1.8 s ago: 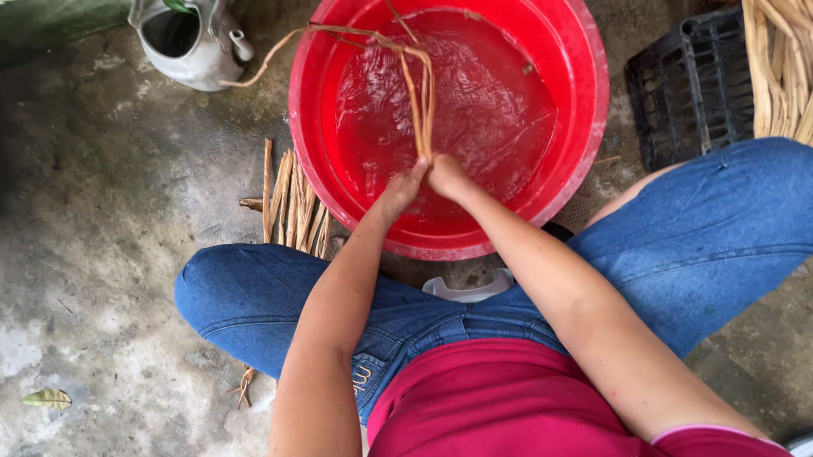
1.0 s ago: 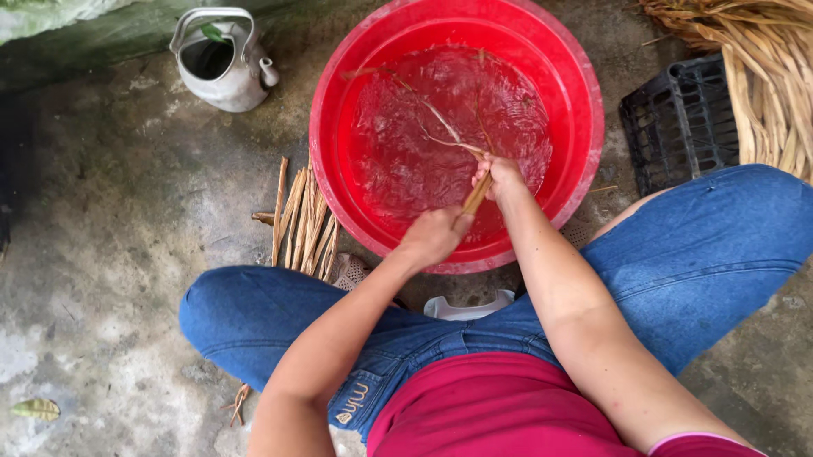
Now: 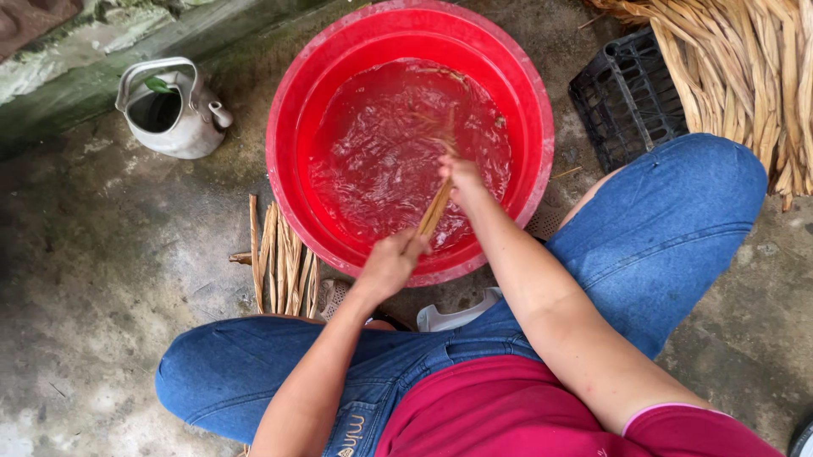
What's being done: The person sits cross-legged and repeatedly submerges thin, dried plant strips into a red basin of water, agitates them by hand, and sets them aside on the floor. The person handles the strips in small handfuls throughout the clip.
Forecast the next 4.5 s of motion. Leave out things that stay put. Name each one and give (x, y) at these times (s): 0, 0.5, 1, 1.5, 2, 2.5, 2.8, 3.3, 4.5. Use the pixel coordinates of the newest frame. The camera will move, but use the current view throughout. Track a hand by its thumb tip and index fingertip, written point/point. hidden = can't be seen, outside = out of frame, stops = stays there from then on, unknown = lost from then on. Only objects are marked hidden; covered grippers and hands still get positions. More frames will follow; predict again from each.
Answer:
handful of dried plant strips: (441, 197) (345, 132) (369, 144) (342, 151) (404, 169) (368, 168) (419, 186) (323, 152) (398, 186)
left hand: (416, 237)/(419, 250) (350, 208)/(358, 204) (383, 205)/(386, 206) (340, 201)/(349, 205) (387, 225)/(394, 234) (364, 224)/(355, 230) (384, 246)/(379, 248) (313, 215)/(319, 215) (333, 195)/(324, 190)
right hand: (441, 155)/(435, 155) (398, 145)/(375, 160) (382, 176)/(383, 185) (445, 128)/(422, 150) (434, 143)/(429, 156) (379, 171)/(378, 192) (419, 169)/(415, 182) (405, 162)/(395, 180) (382, 202)/(377, 201)

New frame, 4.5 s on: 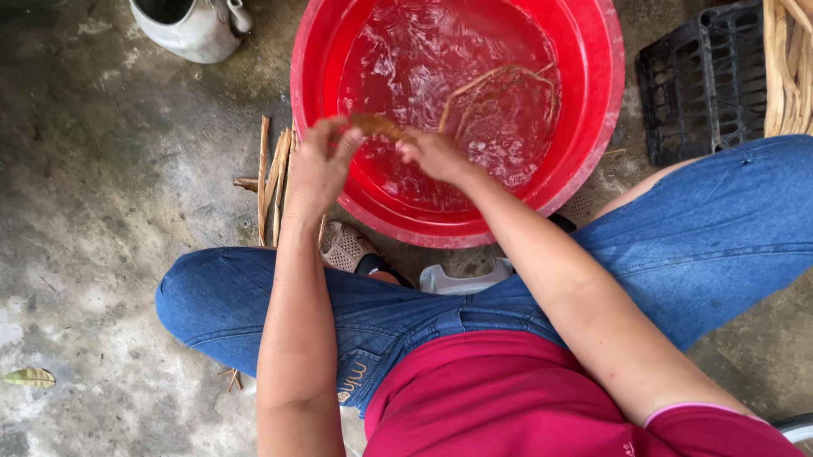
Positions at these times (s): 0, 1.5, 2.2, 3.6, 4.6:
handful of dried plant strips: (426, 135) (439, 141) (419, 131) (401, 124) (411, 140)
left hand: (357, 133)/(347, 126) (442, 146)/(449, 162) (428, 142)/(437, 148) (412, 130)/(420, 137) (417, 143)/(424, 160)
right hand: (404, 150)/(398, 147) (466, 80)/(459, 102) (497, 61)/(472, 83) (432, 99)/(432, 116) (513, 56)/(493, 71)

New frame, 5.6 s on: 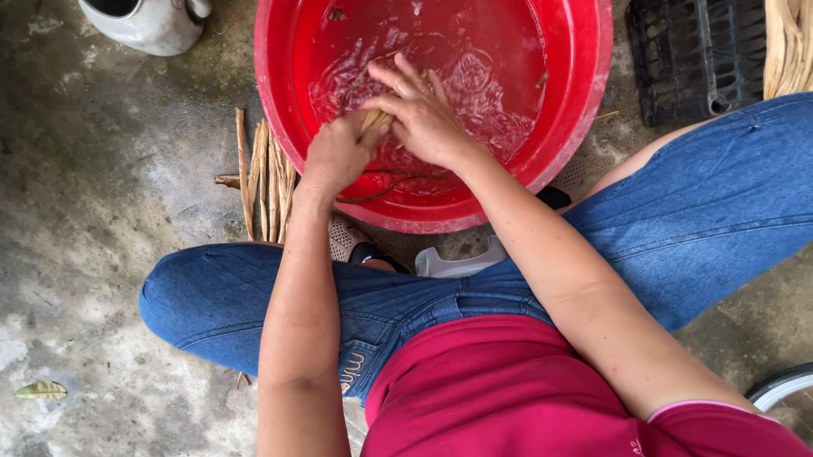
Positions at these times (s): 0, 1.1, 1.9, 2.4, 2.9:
handful of dried plant strips: (372, 123) (382, 97) hidden hidden hidden
left hand: (380, 123)/(370, 119) (400, 113)/(408, 127) (331, 67)/(342, 61) (355, 82)/(360, 74) (40, 162)/(43, 149)
right hand: (397, 124)/(372, 101) (411, 155)/(415, 153) unknown

